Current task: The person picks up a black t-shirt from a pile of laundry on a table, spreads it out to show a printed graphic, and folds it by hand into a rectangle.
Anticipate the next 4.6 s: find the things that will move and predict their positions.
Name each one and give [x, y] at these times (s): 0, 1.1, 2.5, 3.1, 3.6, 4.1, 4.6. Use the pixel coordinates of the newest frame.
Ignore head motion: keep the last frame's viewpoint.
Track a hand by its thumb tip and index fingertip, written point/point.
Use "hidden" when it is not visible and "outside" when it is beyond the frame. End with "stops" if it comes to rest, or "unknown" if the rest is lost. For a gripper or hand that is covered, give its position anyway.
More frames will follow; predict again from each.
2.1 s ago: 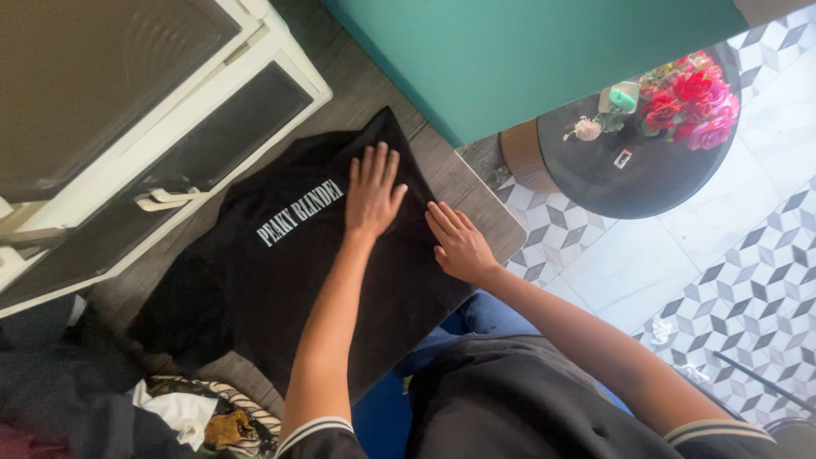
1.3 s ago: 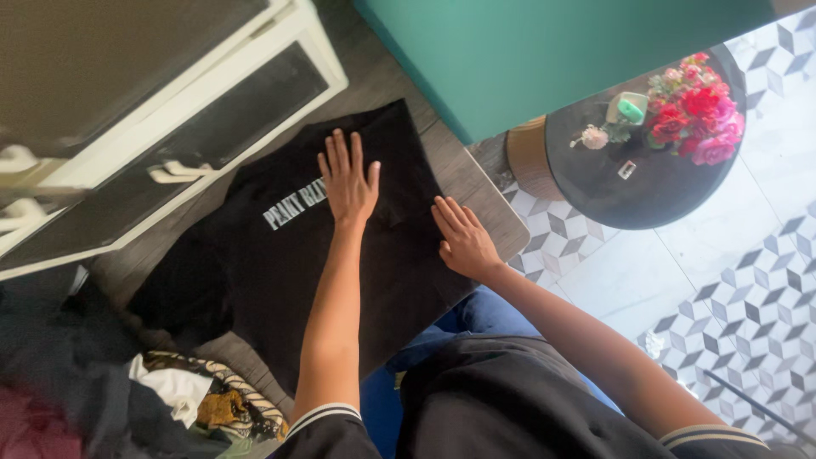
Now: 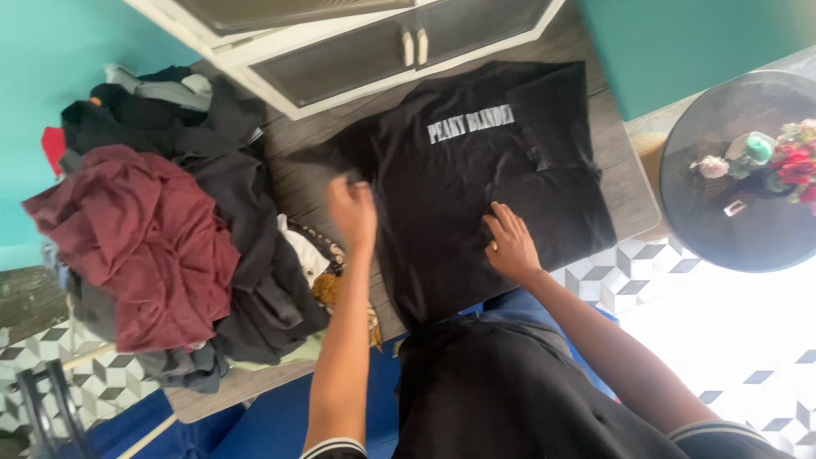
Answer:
black Peaky Blinders t-shirt: [478, 191] [486, 163] [496, 156] [495, 174] [496, 181] [493, 189] [488, 194]
left hand: [359, 185]/[348, 179] [391, 208]/[384, 202] [366, 113]/[350, 93] [430, 206]/[409, 178] [468, 234]/[453, 205] [423, 262]/[405, 237] [482, 278]/[474, 249]
right hand: [491, 244]/[484, 216] [421, 126]/[430, 125] [434, 105]/[425, 64] [500, 205]/[507, 170] [501, 237]/[506, 207] [557, 241]/[572, 212] [485, 281]/[487, 250]

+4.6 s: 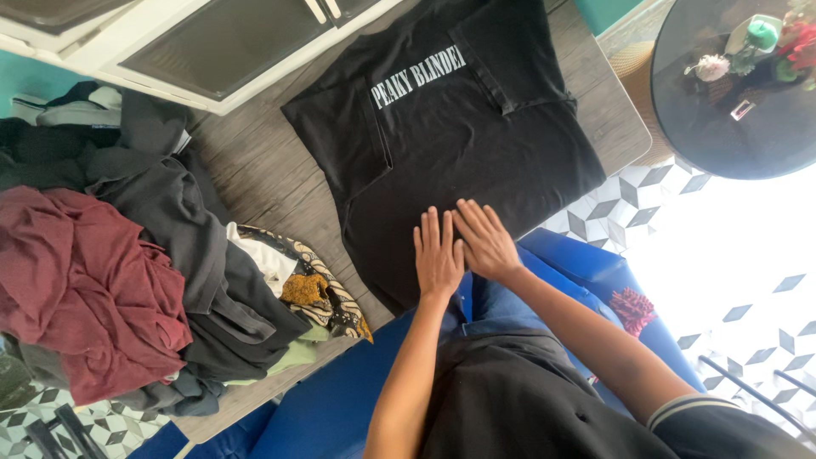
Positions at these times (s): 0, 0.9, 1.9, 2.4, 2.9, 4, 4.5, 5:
black Peaky Blinders t-shirt: [444, 147] [449, 139] [457, 148] [465, 126] [476, 126] [478, 137] [458, 138] [452, 139]
left hand: [459, 238]/[444, 209] [445, 248]/[425, 221] [474, 136]/[468, 121] [552, 51]/[541, 58] [554, 36]/[542, 35] [539, 37]/[531, 46] [505, 51]/[495, 60] [471, 111]/[451, 94]
right hand: [461, 240]/[454, 208] [470, 232]/[468, 198] [588, 143]/[610, 132] [567, 67]/[571, 58] [569, 97]/[574, 74] [594, 232]/[605, 222] [556, 241]/[562, 234] [544, 239]/[545, 234]

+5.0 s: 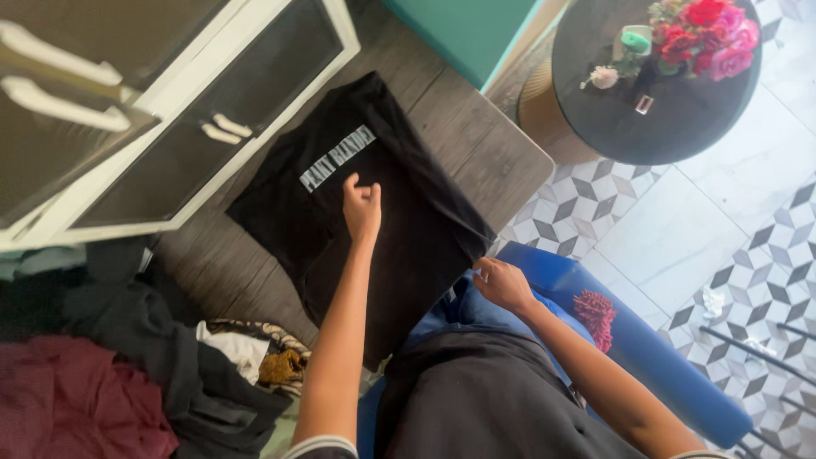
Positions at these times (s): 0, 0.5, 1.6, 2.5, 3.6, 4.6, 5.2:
black Peaky Blinders t-shirt: [367, 214] [341, 238] [334, 210] [359, 214] [362, 212] stops
left hand: [377, 185]/[357, 175] [331, 336]/[303, 342] [365, 304]/[349, 297] [397, 357]/[382, 359] [370, 314]/[374, 294] [358, 295]/[360, 294] [374, 294]/[368, 290]
right hand: [476, 276]/[477, 271] [349, 288]/[348, 289] [274, 224]/[272, 213] [368, 293]/[371, 281] [393, 327]/[397, 322] [428, 327]/[417, 318] [459, 294]/[452, 293]

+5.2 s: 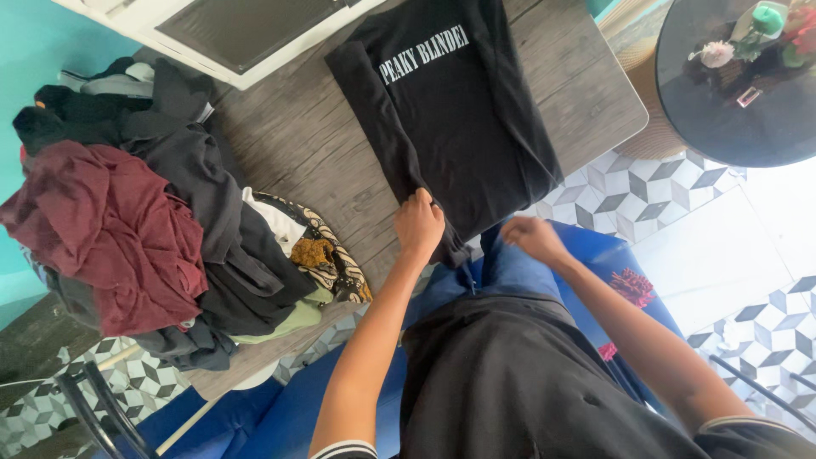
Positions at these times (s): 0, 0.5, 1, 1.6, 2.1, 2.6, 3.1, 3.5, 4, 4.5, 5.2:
black Peaky Blinders t-shirt: [446, 125] [440, 125] [437, 125] [441, 138] [443, 137] [439, 122] [431, 108] [426, 103] [428, 108] [431, 109] [430, 101]
left hand: [433, 207]/[427, 202] [434, 280]/[430, 281] [450, 267]/[444, 264] [463, 278]/[450, 257] [452, 290]/[437, 263] [434, 229]/[399, 215] [399, 189]/[391, 165] [414, 167]/[408, 151] [392, 146]/[355, 126] [372, 124]/[365, 128] [371, 123]/[331, 126]
right hand: [512, 236]/[505, 234] [561, 198]/[558, 170] [537, 214]/[536, 206] [542, 249]/[542, 251] [548, 267]/[540, 259] [561, 196]/[567, 170] [519, 129]/[512, 117] [496, 123]/[498, 112] [498, 77]/[511, 59] [500, 72]/[500, 65] [501, 51]/[513, 24]

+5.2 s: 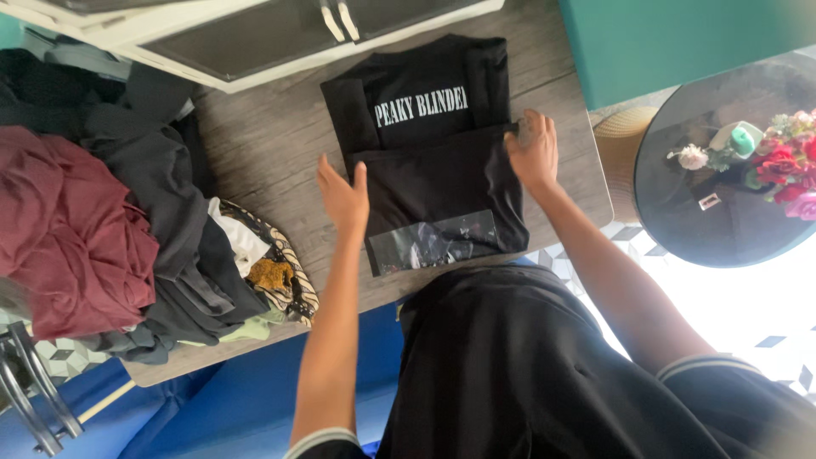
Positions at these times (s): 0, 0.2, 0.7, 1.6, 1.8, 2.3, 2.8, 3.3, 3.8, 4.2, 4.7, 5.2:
black Peaky Blinders t-shirt: [427, 156] [428, 156] [422, 157] [425, 182] [429, 178] [430, 178] [429, 178] [427, 175] [431, 173] [430, 176] [435, 177] [433, 171]
left hand: [361, 164]/[321, 155] [376, 211]/[346, 209] [378, 274]/[368, 273] [362, 229]/[350, 220] [363, 180]/[341, 172] [352, 168]/[345, 181] [355, 170]/[346, 175] [368, 257]/[354, 251] [364, 272]/[358, 269] [363, 266]/[351, 259] [400, 234]/[378, 203] [396, 230]/[370, 199]
right hand: [507, 133]/[525, 111] [517, 157]/[541, 135] [518, 253]/[524, 253] [522, 210]/[533, 204] [508, 168]/[527, 157] [507, 154]/[508, 156] [512, 158]/[516, 153] [511, 258]/[517, 252] [514, 261]/[520, 263] [516, 252]/[523, 250] [451, 241]/[461, 205] [440, 216]/[451, 178]

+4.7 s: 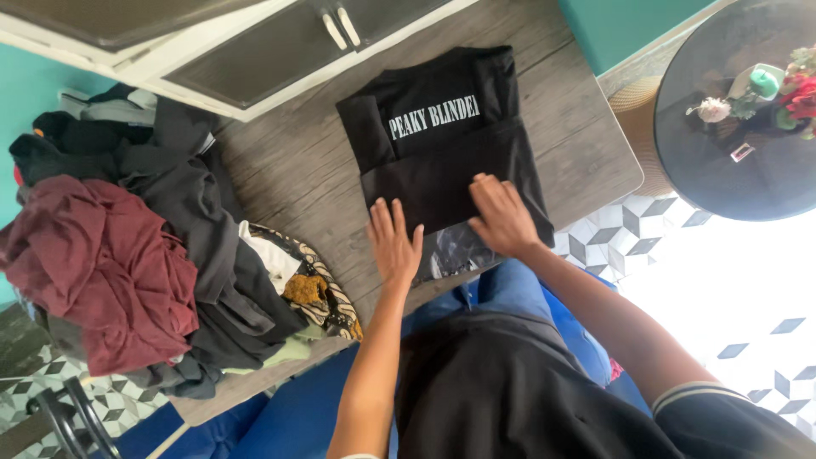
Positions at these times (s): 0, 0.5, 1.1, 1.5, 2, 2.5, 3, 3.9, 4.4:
left hand: [421, 226]/[393, 200] [415, 224]/[385, 199] [417, 225]/[386, 201] [418, 220]/[386, 197] [424, 215]/[411, 184] [442, 219]/[430, 188] [382, 198]/[351, 175] [401, 289]/[395, 269] [396, 287]/[391, 280]
right hand: [473, 221]/[475, 183] [458, 198]/[461, 158] [484, 180]/[495, 137] [499, 203]/[509, 167] [499, 203]/[507, 166] [456, 221]/[455, 185] [497, 179]/[509, 142] [539, 252]/[534, 228] [547, 253]/[544, 240]

